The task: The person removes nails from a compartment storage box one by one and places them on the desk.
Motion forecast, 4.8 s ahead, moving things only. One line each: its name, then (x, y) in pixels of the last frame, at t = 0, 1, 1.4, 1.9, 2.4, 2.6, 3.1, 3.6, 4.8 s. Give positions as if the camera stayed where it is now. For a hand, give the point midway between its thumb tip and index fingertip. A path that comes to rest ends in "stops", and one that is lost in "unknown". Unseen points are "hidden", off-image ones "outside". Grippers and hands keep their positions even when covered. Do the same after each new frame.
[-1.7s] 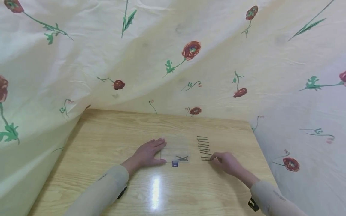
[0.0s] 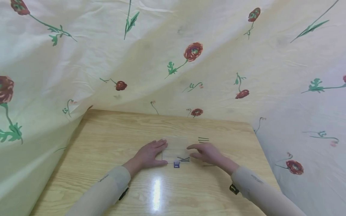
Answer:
thin dark nail: hidden hidden hidden hidden hidden (182, 155) (198, 153) (209, 164) (209, 168)
right hand: (195, 152) (188, 160) (188, 160) (187, 160) (186, 159) (187, 156) (202, 155) (216, 166) (211, 165)

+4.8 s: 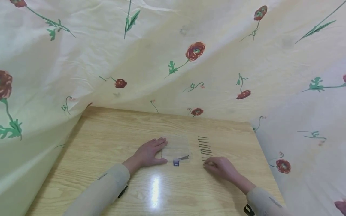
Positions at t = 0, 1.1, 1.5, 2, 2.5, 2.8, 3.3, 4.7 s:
thin dark nail: hidden hidden hidden hidden hidden hidden (181, 158) (207, 159)
right hand: (210, 166) (189, 156) (187, 160) (185, 160) (186, 160) (186, 160) (187, 160) (214, 162)

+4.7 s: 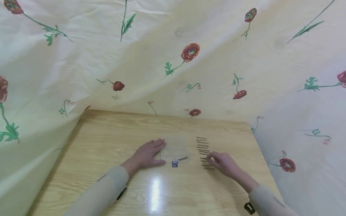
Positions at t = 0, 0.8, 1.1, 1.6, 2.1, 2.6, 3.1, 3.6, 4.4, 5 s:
thin dark nail: (205, 158) (209, 173) stops
right hand: (212, 161) (216, 174) (215, 172) (215, 171) (203, 153) (189, 158) (186, 160) (185, 161) (185, 161) (184, 158)

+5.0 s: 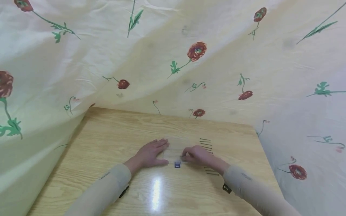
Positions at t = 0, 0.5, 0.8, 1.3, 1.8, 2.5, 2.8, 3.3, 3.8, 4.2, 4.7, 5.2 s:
thin dark nail: (184, 157) (193, 154) (205, 161) (212, 175) stops
right hand: (188, 158) (198, 156) (209, 163) (218, 176) (217, 177) (203, 157) (196, 155) (190, 159) stops

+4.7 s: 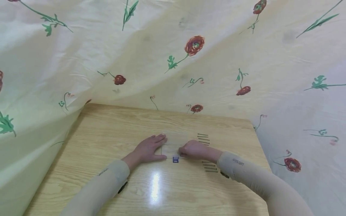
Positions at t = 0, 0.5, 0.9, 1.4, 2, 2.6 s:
thin dark nail: (182, 154) (182, 154) (182, 153) (187, 150) (206, 163) (208, 177)
right hand: (187, 156) (186, 156) (187, 154) (192, 151) (211, 164) (215, 177)

